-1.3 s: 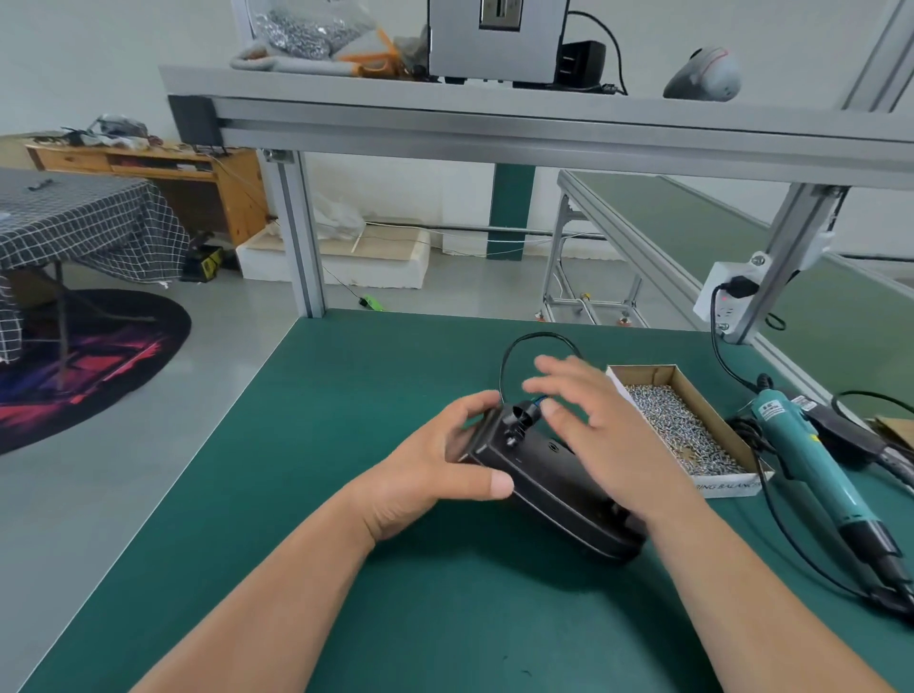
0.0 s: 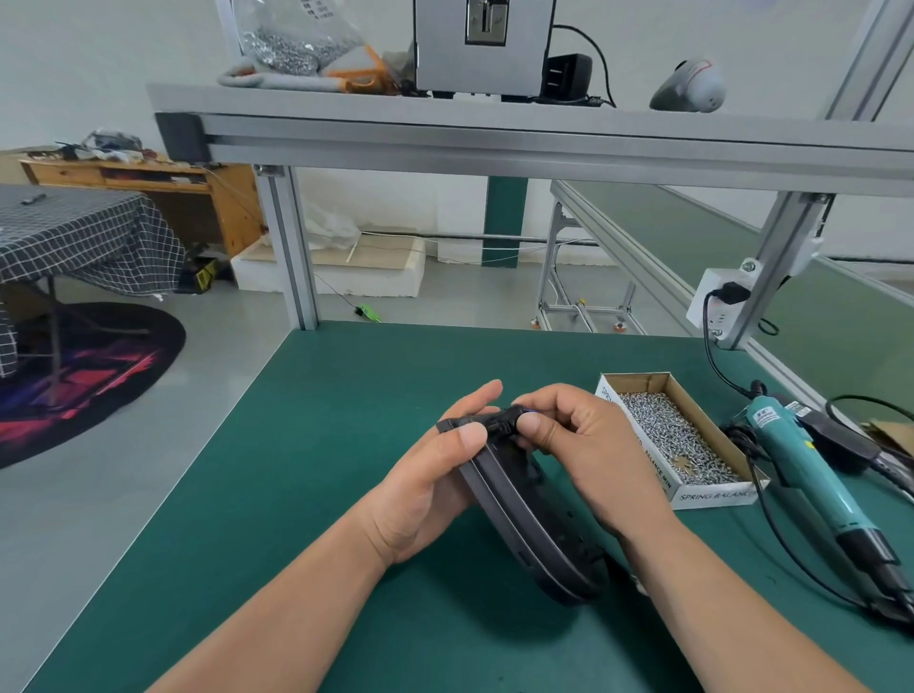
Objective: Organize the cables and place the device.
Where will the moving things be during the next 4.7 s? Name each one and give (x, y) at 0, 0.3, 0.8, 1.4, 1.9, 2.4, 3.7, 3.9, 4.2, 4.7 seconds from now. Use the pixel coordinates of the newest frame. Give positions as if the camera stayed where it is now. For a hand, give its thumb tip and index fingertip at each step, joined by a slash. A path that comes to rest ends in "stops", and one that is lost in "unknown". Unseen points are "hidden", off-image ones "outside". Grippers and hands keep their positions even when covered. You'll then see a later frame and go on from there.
black LED lamp housing with attached cables: (526, 507) (528, 510) (524, 512) (523, 508) (522, 501) (508, 478) (727, 348) (893, 333) outside outside
left hand: (492, 430)/(505, 394) (501, 431)/(511, 398) (481, 432)/(504, 405) (479, 432)/(502, 405) (472, 409)/(497, 412) (441, 384)/(484, 401) (451, 395)/(477, 420) (454, 398)/(479, 425) (456, 399)/(478, 428) (453, 401)/(476, 431)
right hand: (522, 419)/(514, 410) (519, 419)/(517, 417) (515, 430)/(504, 417) (508, 432)/(493, 421) (606, 491)/(586, 459) (617, 496)/(618, 505) (802, 384)/(790, 379) outside outside outside

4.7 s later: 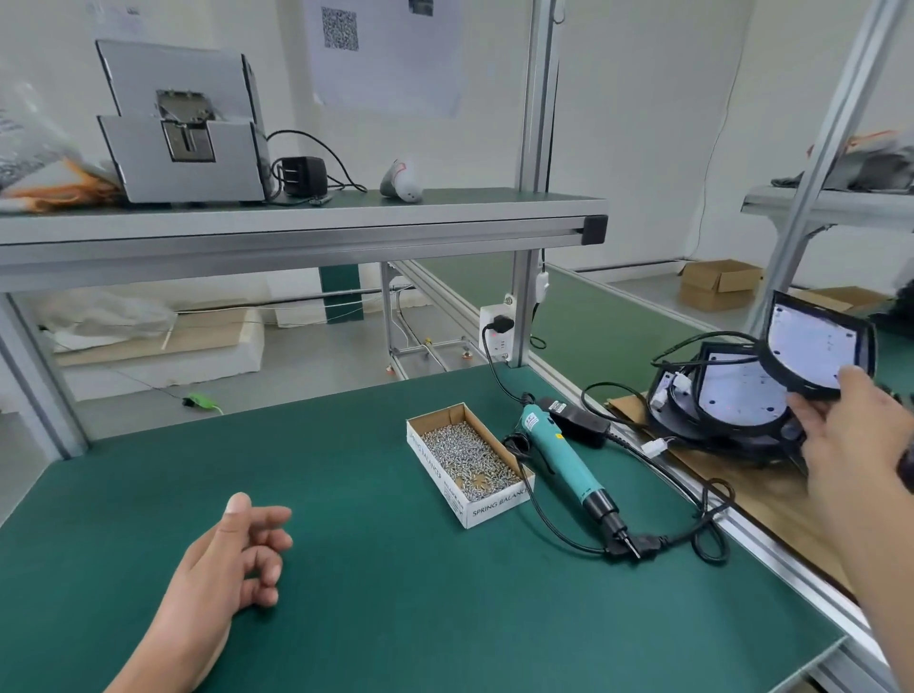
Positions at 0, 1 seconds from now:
black LED lamp housing with attached cables: (815, 346) (758, 374)
right hand: (842, 368)/(839, 374) (710, 396)/(786, 371)

